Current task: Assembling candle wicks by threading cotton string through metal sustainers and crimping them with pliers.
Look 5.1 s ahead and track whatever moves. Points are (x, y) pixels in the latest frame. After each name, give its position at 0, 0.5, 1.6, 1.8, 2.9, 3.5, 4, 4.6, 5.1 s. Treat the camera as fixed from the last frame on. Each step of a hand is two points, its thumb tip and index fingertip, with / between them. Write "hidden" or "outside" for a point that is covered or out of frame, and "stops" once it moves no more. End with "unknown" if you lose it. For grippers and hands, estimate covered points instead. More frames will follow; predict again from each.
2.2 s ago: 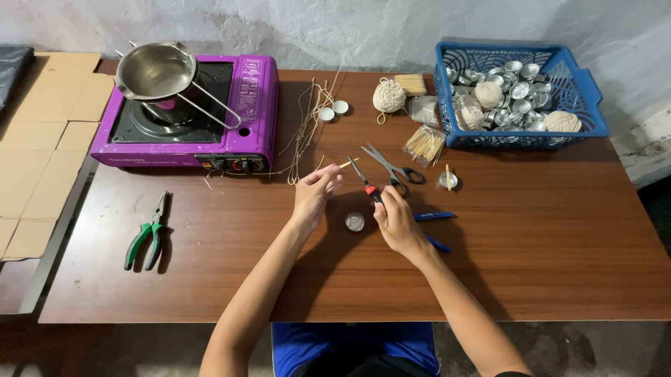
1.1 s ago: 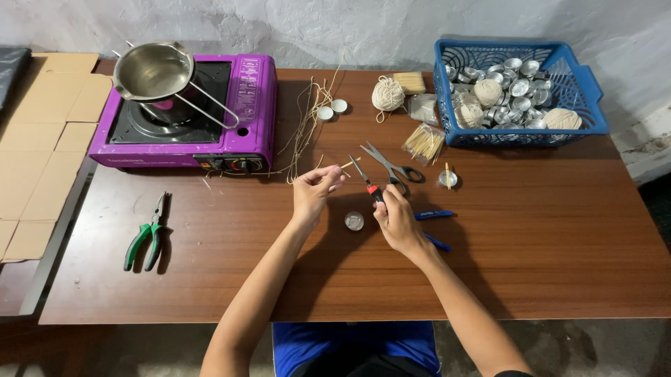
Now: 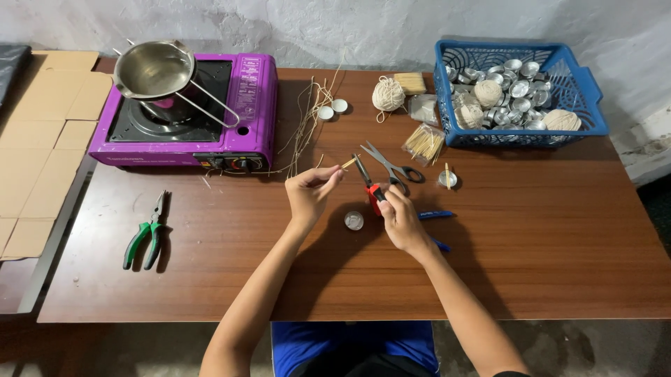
wooden toothpick wick holder: (346, 164) (346, 165) (345, 165) (345, 160) (355, 165) (362, 172) (364, 174) stops
left hand: (345, 172)/(339, 166) (341, 173)/(338, 167) (341, 173)/(336, 167) (341, 171)/(334, 164) (346, 172)/(342, 166) (356, 179)/(351, 170) (358, 183)/(353, 175) (360, 183)/(356, 175) (364, 188)/(363, 179)
right hand: (379, 196)/(382, 209) (381, 199)/(383, 214) (378, 202)/(378, 212) (384, 201)/(383, 207) (356, 185)/(361, 174) (356, 178)/(356, 175) (356, 182)/(355, 181) (357, 179)/(361, 169) (361, 179)/(361, 176)

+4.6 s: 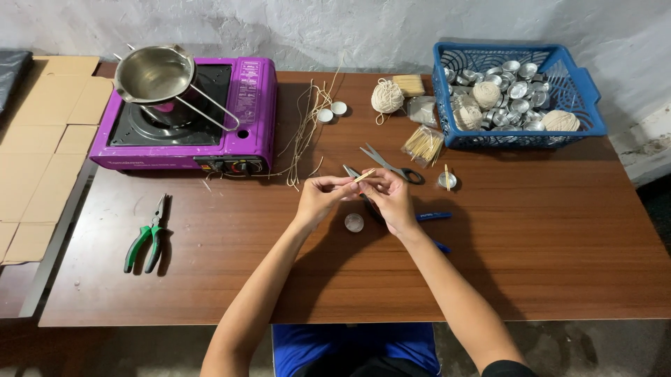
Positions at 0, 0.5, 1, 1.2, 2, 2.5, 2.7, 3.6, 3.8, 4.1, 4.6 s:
wooden toothpick wick holder: (364, 176) (367, 179) (367, 183) (368, 183) (370, 185) (371, 183) (372, 183) (368, 191) stops
left hand: (360, 185)/(356, 177) (364, 190)/(363, 181) (357, 192)/(358, 189) (357, 193)/(356, 189) (361, 191)/(360, 190) (364, 196)/(364, 191) (366, 194)/(363, 186) (365, 204)/(361, 194) stops
right hand: (357, 181)/(361, 171) (360, 181)/(360, 179) (359, 188)/(359, 186) (361, 186)/(363, 186) (363, 189)/(362, 191) (364, 187)/(366, 187) (360, 187)/(363, 185) (361, 201)/(362, 199) (363, 198)/(362, 195) (365, 197)/(363, 194) (364, 196)/(360, 182)

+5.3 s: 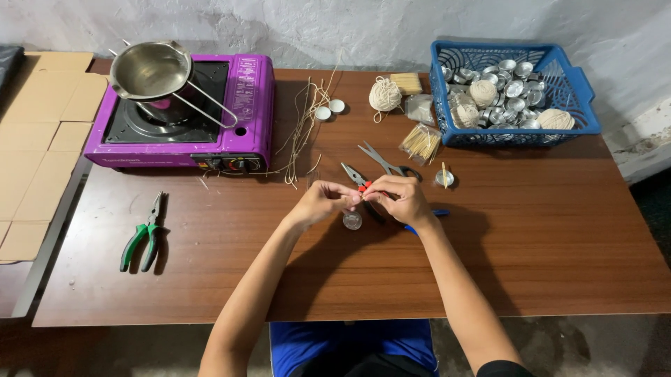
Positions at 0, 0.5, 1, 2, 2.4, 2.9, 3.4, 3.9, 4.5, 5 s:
wooden toothpick wick holder: (368, 194) (369, 190) (366, 189) (367, 190) (364, 189) (363, 190) (358, 190) (357, 213) (352, 220) (352, 222)
left hand: (359, 202)/(359, 194) (364, 199)/(365, 189) (362, 195)/(359, 192) (361, 198)/(359, 188) (359, 193)/(358, 187) (358, 194)/(358, 191) (356, 196)/(354, 186) (354, 205)/(356, 203) (352, 210)/(351, 209) (351, 211)/(355, 208)
right hand: (361, 195)/(363, 196) (366, 186)/(367, 190) (362, 187)/(363, 190) (372, 186)/(371, 189) (373, 186)/(369, 188) (371, 189)/(369, 189) (368, 192)/(367, 193) (363, 222)/(359, 221) (354, 235)/(353, 234) (353, 236)/(355, 235)

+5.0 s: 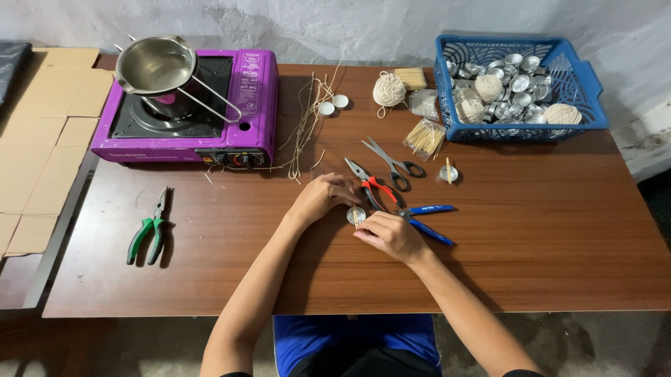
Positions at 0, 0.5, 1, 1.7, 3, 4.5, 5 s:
red and black needle-nose pliers: (369, 181) (369, 181) (369, 181) (369, 181) (369, 181) (369, 181) (388, 169)
wooden toothpick wick holder: (355, 216) (356, 215) (356, 213) (468, 199) (464, 196) (469, 198) (469, 198)
aluminium tealight cup: (356, 216) (356, 216) (357, 216) (469, 203) (465, 200) (470, 203) (470, 203)
aluminium tealight cup: hidden hidden hidden hidden hidden (523, 91) (512, 105)
left hand: (354, 206)/(358, 203) (346, 212)/(340, 190) (343, 212)/(342, 188) (420, 229)/(422, 194) (411, 238)/(416, 206) (412, 189)/(410, 186) (413, 166)/(413, 160)
right hand: (356, 230)/(358, 229) (363, 234)/(366, 203) (362, 229)/(365, 209) (468, 219)/(473, 198) (465, 216)/(466, 194) (497, 107)/(504, 94) (459, 145)/(464, 113)

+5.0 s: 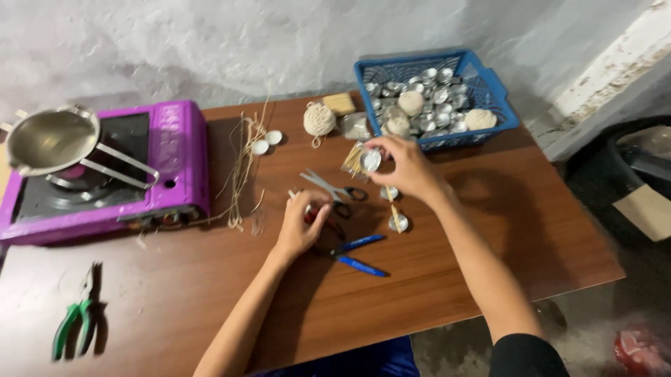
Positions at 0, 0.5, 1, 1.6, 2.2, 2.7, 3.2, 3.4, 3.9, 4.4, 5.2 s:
red and black needle-nose pliers: (311, 210) (301, 225) stops
aluminium tealight cup: (371, 159) (288, 250) (262, 292) stops
small clear plastic strip: (258, 222) (258, 222) (264, 220) (271, 218) (283, 230) (286, 233) (286, 234) (288, 229) (283, 229) (289, 231) (290, 231)
left hand: (330, 207)/(329, 201) (303, 252)/(294, 229) (268, 221)/(252, 212) (272, 224)/(265, 220) (287, 228)/(286, 207) (287, 233)/(285, 222) (283, 230)/(277, 216) (288, 230)/(279, 218) (292, 229)/(281, 219) (293, 231)/(291, 223) (288, 229)/(289, 223)
right hand: (369, 176)/(365, 146) (310, 247)/(301, 222) (301, 269)/(287, 233) (300, 238)/(297, 219) (288, 230)/(288, 212) (291, 233)/(286, 231) (292, 238)/(286, 227) (293, 236)/(291, 217) (286, 230)/(289, 220) (291, 229)/(294, 213) (296, 228)/(296, 209)

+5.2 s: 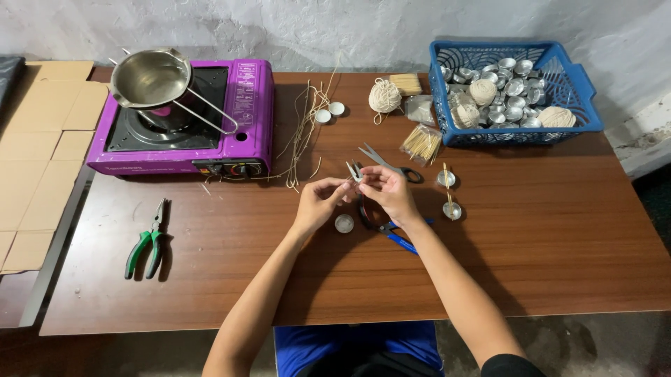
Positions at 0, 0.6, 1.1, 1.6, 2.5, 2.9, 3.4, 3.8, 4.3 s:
right hand: (358, 187)/(361, 169) (360, 187)/(362, 167) (364, 180)/(357, 175) (361, 187)/(360, 182) (364, 188)/(357, 187) stops

